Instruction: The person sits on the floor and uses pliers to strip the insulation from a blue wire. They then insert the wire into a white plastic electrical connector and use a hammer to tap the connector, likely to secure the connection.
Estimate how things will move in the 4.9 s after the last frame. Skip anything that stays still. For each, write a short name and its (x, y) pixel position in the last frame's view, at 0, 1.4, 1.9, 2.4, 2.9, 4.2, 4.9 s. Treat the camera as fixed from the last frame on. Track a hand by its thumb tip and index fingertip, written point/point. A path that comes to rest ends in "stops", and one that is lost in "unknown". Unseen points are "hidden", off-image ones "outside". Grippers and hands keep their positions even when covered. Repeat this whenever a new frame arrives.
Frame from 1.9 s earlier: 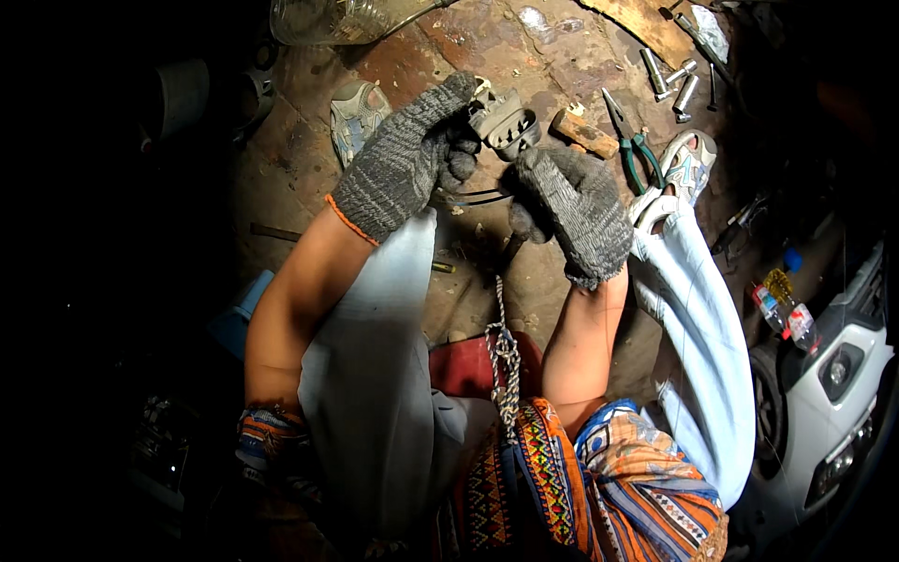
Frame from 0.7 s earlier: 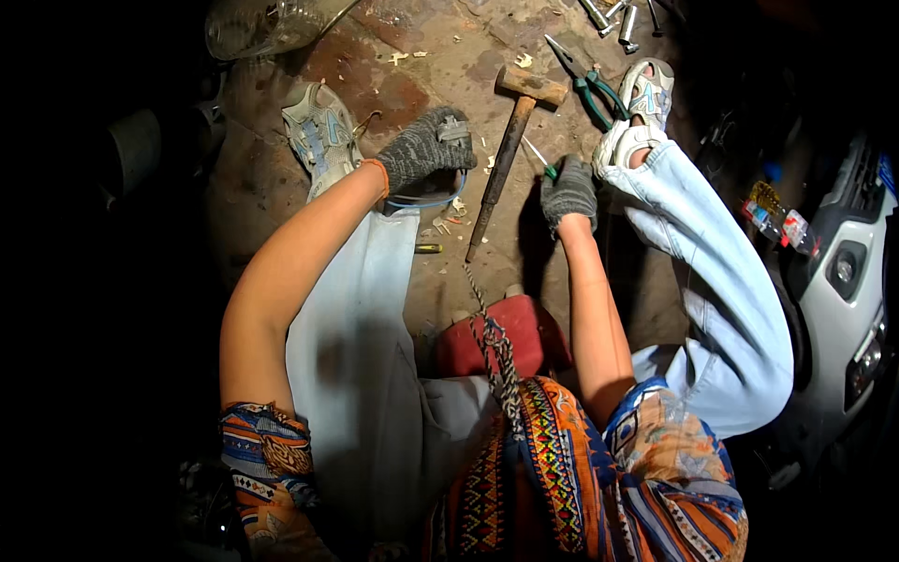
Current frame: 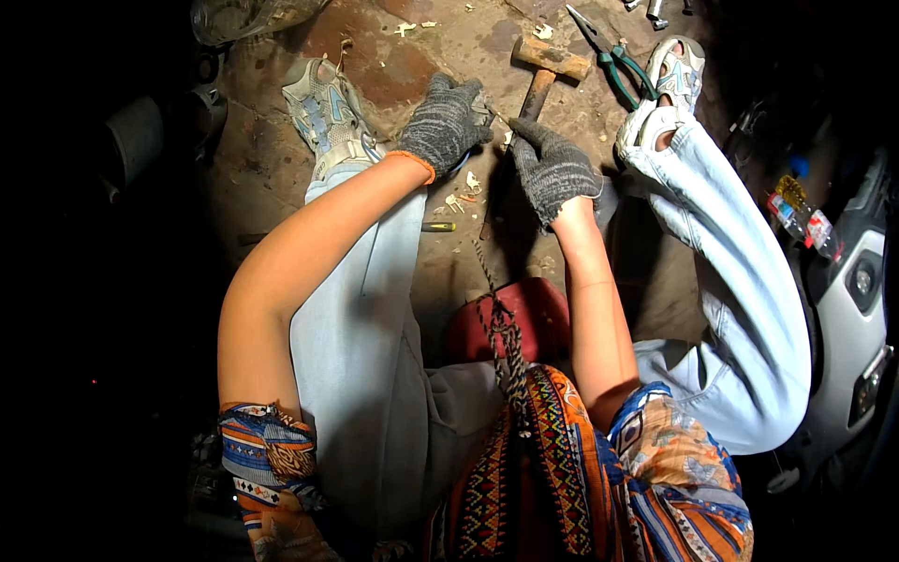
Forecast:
left hand: (486, 131)/(475, 82) (487, 121)/(456, 85) (483, 129)/(471, 104) (480, 124)/(482, 113) stops
right hand: (521, 144)/(519, 125) (517, 128)/(516, 116) (512, 124)/(510, 112) (516, 124)/(516, 112) (512, 132)/(514, 117) (512, 129)/(514, 115) (518, 135)/(520, 122)

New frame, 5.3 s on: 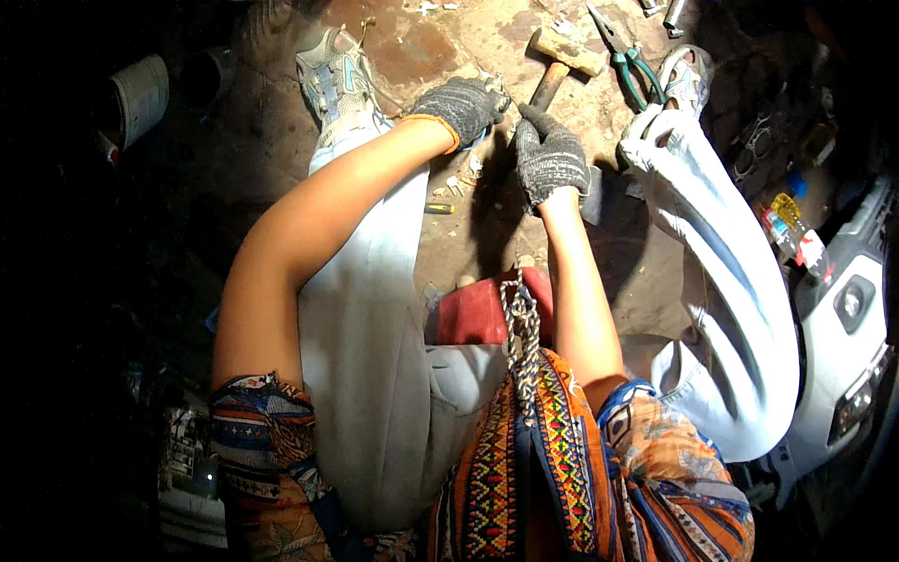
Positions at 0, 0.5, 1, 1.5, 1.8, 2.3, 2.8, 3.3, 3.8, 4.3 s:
right hand: (524, 125)/(526, 112) (521, 126)/(524, 113) (528, 128)/(526, 113) (521, 120)/(522, 109) (517, 122)/(519, 108) (512, 129)/(515, 114) (495, 105)/(494, 92) (531, 122)/(531, 113) (526, 121)/(532, 115) (518, 122)/(522, 112)

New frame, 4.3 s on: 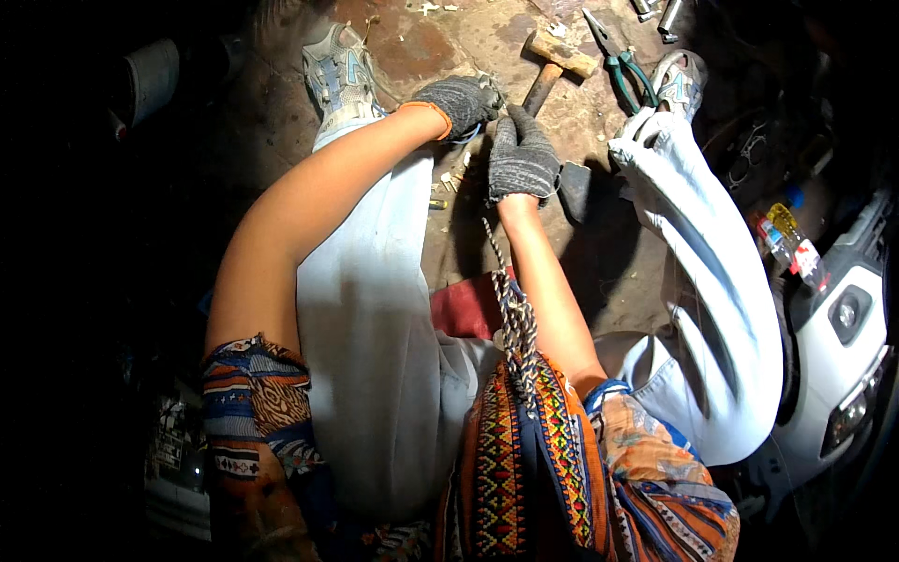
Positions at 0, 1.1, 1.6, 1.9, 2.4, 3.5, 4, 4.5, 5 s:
grey and white plastic connector with wires: (490, 91) (528, 55) (467, 80) (461, 66) (450, 103) (438, 63) (408, 65) (395, 72) (401, 74)
left hand: (493, 110)/(484, 100) (462, 85)/(456, 35) (477, 95)/(488, 37) (450, 92)/(453, 51) (421, 111)/(443, 66) (414, 50)/(432, 30) (386, 39)/(397, 15) (380, 55)/(409, 53) (369, 69)/(386, 42)
right hand: (508, 119)/(513, 110) (480, 78)/(525, 42) (409, 130)/(461, 56) (384, 116)/(448, 60) (443, 119)/(459, 70) (500, 49)/(436, 73) (402, 105)/(387, 110) (412, 117)/(407, 102) (419, 91)/(441, 65)

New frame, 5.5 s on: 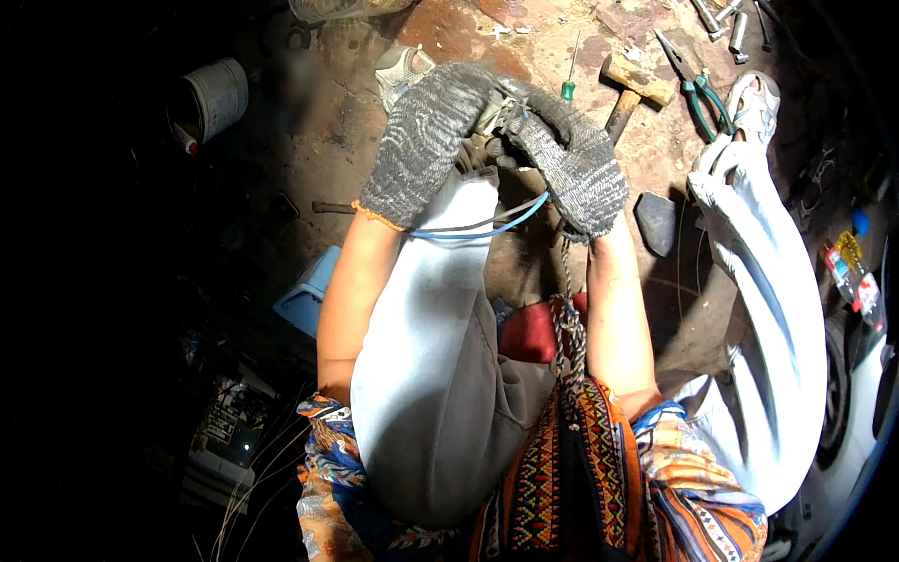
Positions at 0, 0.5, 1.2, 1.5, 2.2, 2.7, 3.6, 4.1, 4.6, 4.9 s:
grey and white plastic connector with wires: (500, 110) (507, 103) (513, 100) (517, 94) (526, 105) (536, 105) (541, 121) (533, 108) stops
left hand: (475, 107)/(484, 83) (537, 153)/(508, 64) (534, 135)/(497, 38) (523, 126)/(507, 51) (547, 136)/(522, 51) (541, 146)/(518, 63) (548, 170)/(525, 71) (545, 160)/(524, 77) (560, 159)/(529, 86) (554, 157)/(525, 99)
right hand: (518, 130)/(523, 96) (532, 140)/(540, 78) (534, 124)/(544, 66) (544, 122)/(546, 65) (562, 113)/(533, 76) (556, 124)/(550, 74) (547, 140)/(564, 69) (574, 116)/(571, 71) (547, 134)/(546, 97) (533, 116)/(544, 87)

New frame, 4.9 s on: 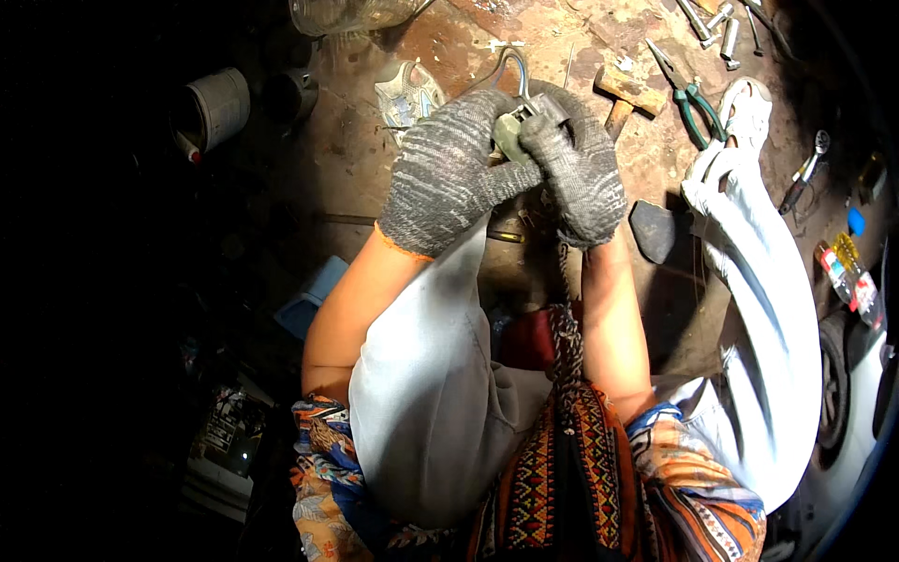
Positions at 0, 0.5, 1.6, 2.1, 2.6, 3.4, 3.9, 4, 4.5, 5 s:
grey and white plastic connector with wires: (525, 125) (534, 152) (516, 133) (541, 157) (541, 153) (539, 133) (544, 144) (549, 144) (544, 152) (527, 139)
left hand: (545, 169)/(517, 113) (543, 204)/(531, 134) (524, 154)/(505, 122) (551, 197)/(549, 163) (519, 209)/(533, 194) (505, 135)/(535, 146) (538, 223)/(548, 217) (537, 224)/(552, 212) (522, 235)/(550, 221) (504, 169)/(506, 138)
right hand: (525, 130)/(536, 100) (537, 153)/(541, 122) (532, 111)/(527, 103) (571, 106)/(557, 105) (549, 115)/(545, 87) (535, 142)/(563, 87) (557, 127)/(558, 99) (565, 126)/(567, 97) (563, 142)/(578, 87) (554, 113)/(531, 101)

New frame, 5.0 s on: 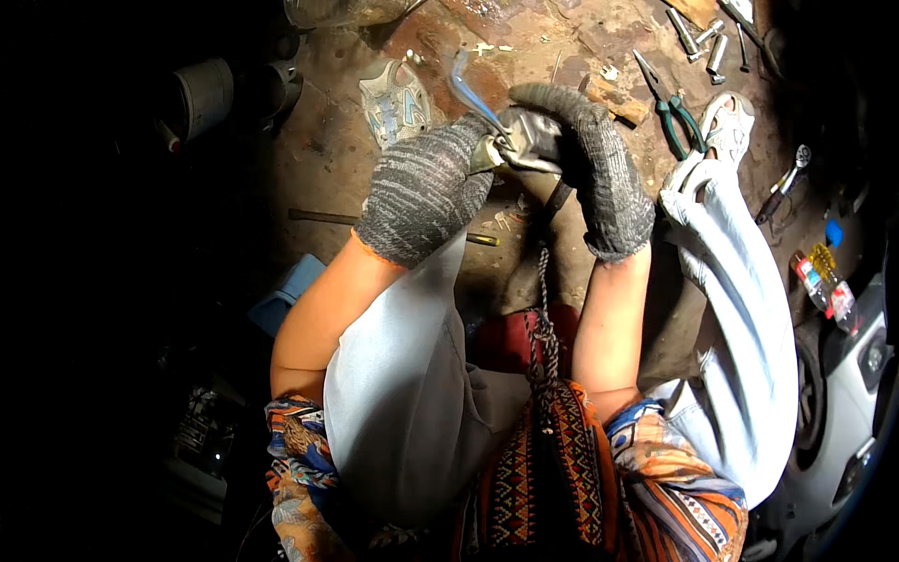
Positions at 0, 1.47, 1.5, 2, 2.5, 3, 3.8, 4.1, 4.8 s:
grey and white plastic connector with wires: (515, 143) (486, 158) (484, 168) (497, 226) (514, 214) (508, 185) (544, 229) (549, 270) (564, 262)
left hand: (489, 172)/(493, 141) (487, 184)/(482, 169) (482, 193)/(479, 178) (493, 239)/(491, 229) (492, 218)/(487, 195) (503, 192)/(506, 166) (513, 246)/(504, 236) (496, 306)/(501, 288) (521, 287)/(524, 271)
right hand: (546, 119)/(522, 106) (485, 133)/(491, 138) (481, 141)/(488, 146) (504, 230)/(492, 209) (505, 235)/(509, 216) (488, 225)/(488, 178) (564, 248)/(550, 215) (576, 311)/(581, 295) (560, 315)/(574, 281)

